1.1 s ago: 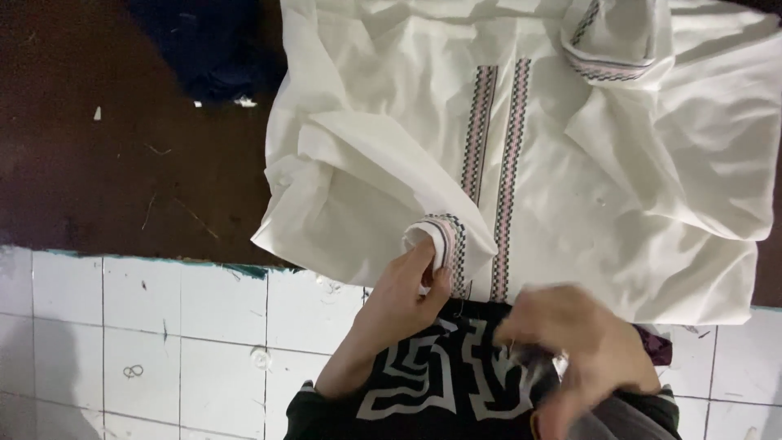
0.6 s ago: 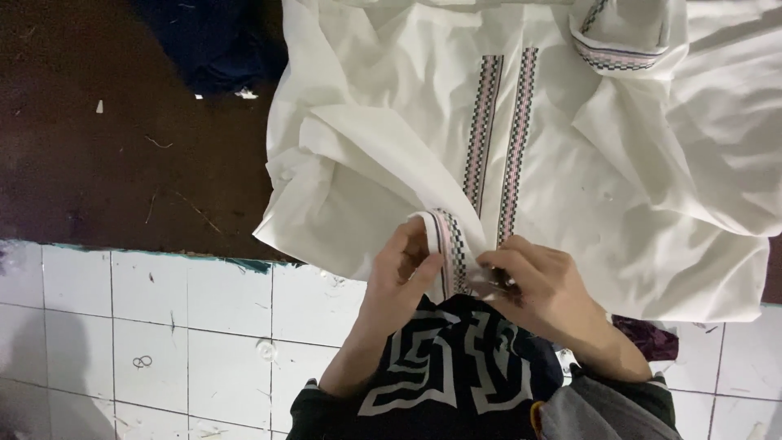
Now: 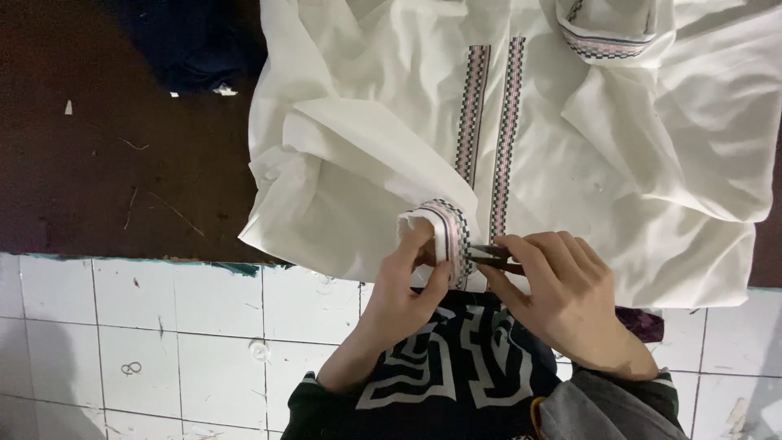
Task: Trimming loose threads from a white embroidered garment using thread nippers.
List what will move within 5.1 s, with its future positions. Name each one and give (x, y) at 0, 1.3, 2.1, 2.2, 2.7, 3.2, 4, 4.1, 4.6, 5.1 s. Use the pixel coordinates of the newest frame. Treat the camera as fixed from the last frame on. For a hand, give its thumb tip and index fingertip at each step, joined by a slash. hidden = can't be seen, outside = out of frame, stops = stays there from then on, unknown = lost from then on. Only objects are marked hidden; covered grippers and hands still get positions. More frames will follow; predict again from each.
thread nippers: (494, 255) (486, 328) (484, 257) (487, 286) (492, 260) (498, 233) (479, 235) (476, 235) (487, 237) (498, 240)
left hand: (451, 264)/(448, 234) (437, 244)/(436, 207) (446, 256)/(445, 229) (443, 253)/(436, 247) (426, 215)/(414, 167) (448, 253)/(450, 211) (437, 249)/(436, 216) (434, 247)/(428, 217) (419, 225)/(407, 179) (435, 247)/(432, 203)
right hand: (489, 260)/(500, 241) (494, 347)/(484, 314) (473, 266)/(495, 250) (468, 293)/(483, 275) (498, 375)/(498, 352) (484, 243)/(509, 222) (470, 239)/(485, 223) (468, 236)/(476, 223) (487, 374)/(482, 348) (478, 252)/(502, 225)

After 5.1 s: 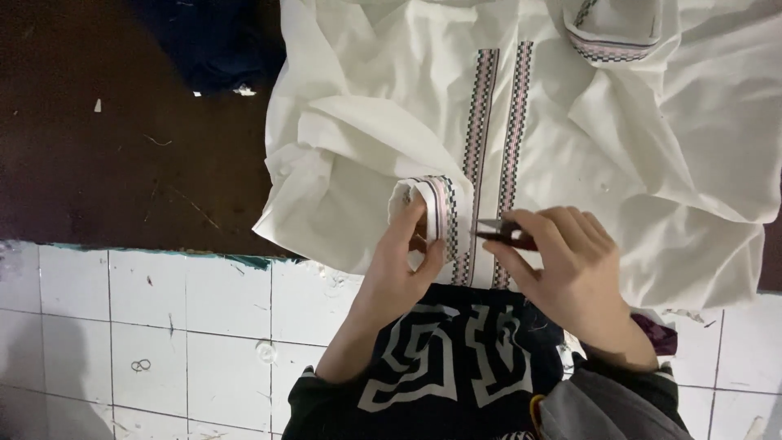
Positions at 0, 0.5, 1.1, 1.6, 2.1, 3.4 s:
thread nippers: (505, 233) (488, 226) (486, 254) hidden hidden hidden
left hand: (443, 240)/(441, 197) (448, 248)/(436, 191) (449, 250)/(437, 201) (450, 257)/(439, 219) (448, 242)/(440, 256) (415, 209)/(418, 235)
right hand: (485, 246)/(509, 219) (471, 238)/(493, 218) (454, 249)/(458, 244) (466, 268)/(452, 270) (466, 282)/(450, 283) (471, 290)/(457, 299)

